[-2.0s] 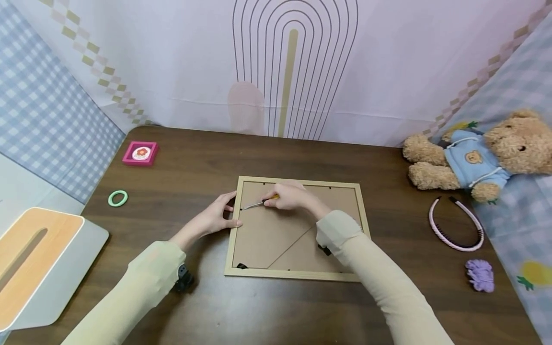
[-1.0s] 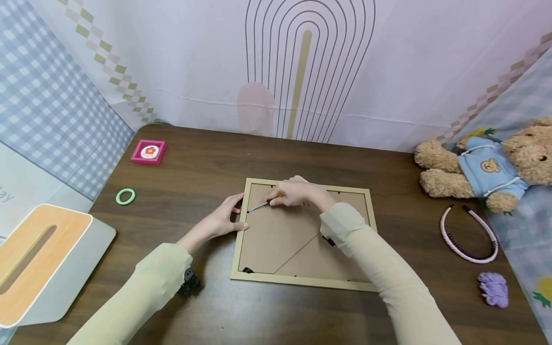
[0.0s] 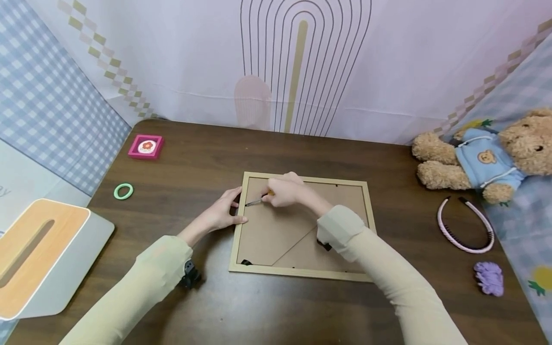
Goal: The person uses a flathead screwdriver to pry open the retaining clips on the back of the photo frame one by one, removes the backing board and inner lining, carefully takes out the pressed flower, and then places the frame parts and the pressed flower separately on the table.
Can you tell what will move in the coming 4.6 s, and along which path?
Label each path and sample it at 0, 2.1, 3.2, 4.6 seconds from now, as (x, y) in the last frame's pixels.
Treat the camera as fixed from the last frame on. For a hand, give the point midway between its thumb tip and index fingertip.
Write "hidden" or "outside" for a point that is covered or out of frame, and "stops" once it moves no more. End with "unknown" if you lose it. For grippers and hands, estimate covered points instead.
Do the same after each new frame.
light wooden photo frame: (304, 225) (306, 236) (300, 204) (300, 203)
brown backing board with stand: (304, 227) (306, 236) (300, 202) (300, 201)
yellow-handled flathead screwdriver: (265, 197) (314, 189) (290, 226) (282, 223)
right hand: (264, 200) (312, 192) (287, 228) (281, 225)

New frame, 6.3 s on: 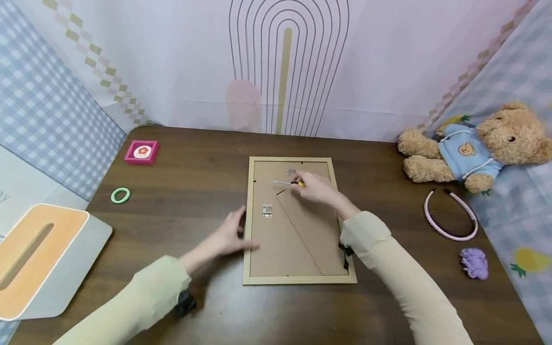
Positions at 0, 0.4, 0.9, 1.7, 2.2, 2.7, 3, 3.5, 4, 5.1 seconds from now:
yellow-handled flathead screwdriver: (294, 183) (279, 180) (274, 173) (266, 160) (267, 175) (270, 172) (316, 169) (344, 187) (340, 186) (284, 194)
left hand: (253, 221) (254, 186) (255, 186) (254, 187) (254, 185) (252, 186) (250, 190) (260, 166) (252, 169) (243, 195)
right hand: (292, 184) (277, 180) (272, 176) (252, 170) (272, 176) (271, 174) (312, 170) (340, 189) (338, 188) (282, 196)

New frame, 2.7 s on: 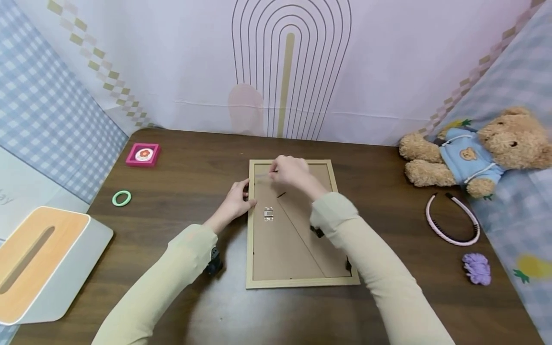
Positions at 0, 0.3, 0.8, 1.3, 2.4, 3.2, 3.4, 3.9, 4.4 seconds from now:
yellow-handled flathead screwdriver: (272, 175) (318, 172) (346, 191) (342, 190) (285, 197) (271, 193) stops
left hand: (254, 190) (252, 194) (262, 169) (253, 173) (245, 199) stops
right hand: (273, 178) (314, 173) (342, 192) (340, 192) (284, 200) (269, 196) stops

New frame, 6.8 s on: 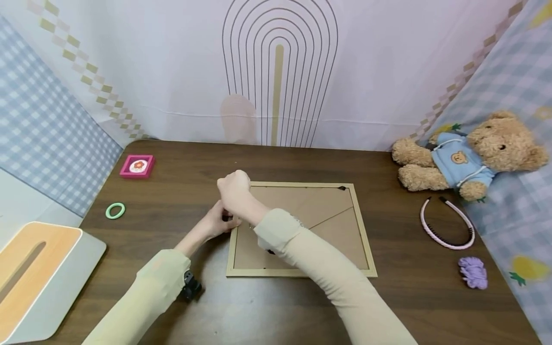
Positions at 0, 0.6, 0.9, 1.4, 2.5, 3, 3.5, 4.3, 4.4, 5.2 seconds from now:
light wooden photo frame: (298, 228) (297, 227) (297, 228) (293, 242) (283, 243) (284, 230) (284, 224) stops
brown backing board with stand: (298, 228) (297, 227) (297, 228) (293, 242) (283, 243) (284, 230) (284, 224) stops
yellow-handled flathead screwdriver: hidden (284, 201) (315, 194) (381, 203) (402, 250) (418, 279) (415, 284) (421, 281) stops
left hand: (239, 213) (240, 208) (241, 206) (250, 193) (232, 212) (240, 195) (243, 190) (242, 193) (242, 198) (241, 206)
right hand: (235, 196) (281, 203) (315, 194) (378, 195) (397, 245) (413, 276) (409, 279) (337, 224) (328, 223) (309, 234)

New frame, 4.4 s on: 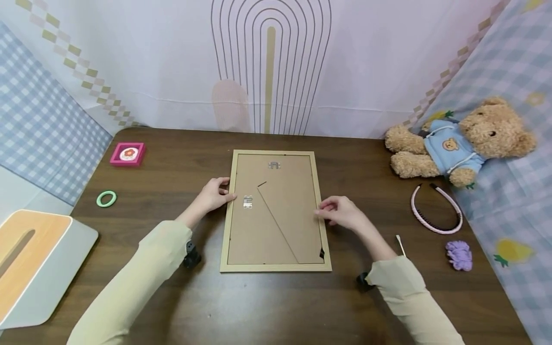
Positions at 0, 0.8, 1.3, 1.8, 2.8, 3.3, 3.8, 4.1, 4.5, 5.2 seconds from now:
left hand: (235, 187) (234, 195) stops
right hand: (320, 211) (302, 222) (299, 219) (300, 218) (298, 219) (292, 215) stops

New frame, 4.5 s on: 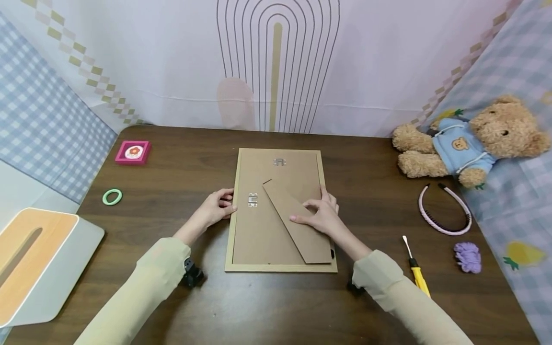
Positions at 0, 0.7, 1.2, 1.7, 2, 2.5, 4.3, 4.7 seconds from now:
light wooden photo frame: (280, 209) (280, 208) (281, 208) (280, 207) (280, 208) (281, 208) (261, 211) (261, 212)
brown backing board with stand: (280, 206) (281, 206) (281, 204) (280, 204) (279, 198) (283, 203) hidden (368, 183)
left hand: (238, 199) (238, 199) (238, 199) (238, 199) (240, 199) (237, 199) (220, 203) (220, 203)
right hand: (298, 214) (299, 214) (305, 194) (314, 183) (309, 179) (313, 180) unknown

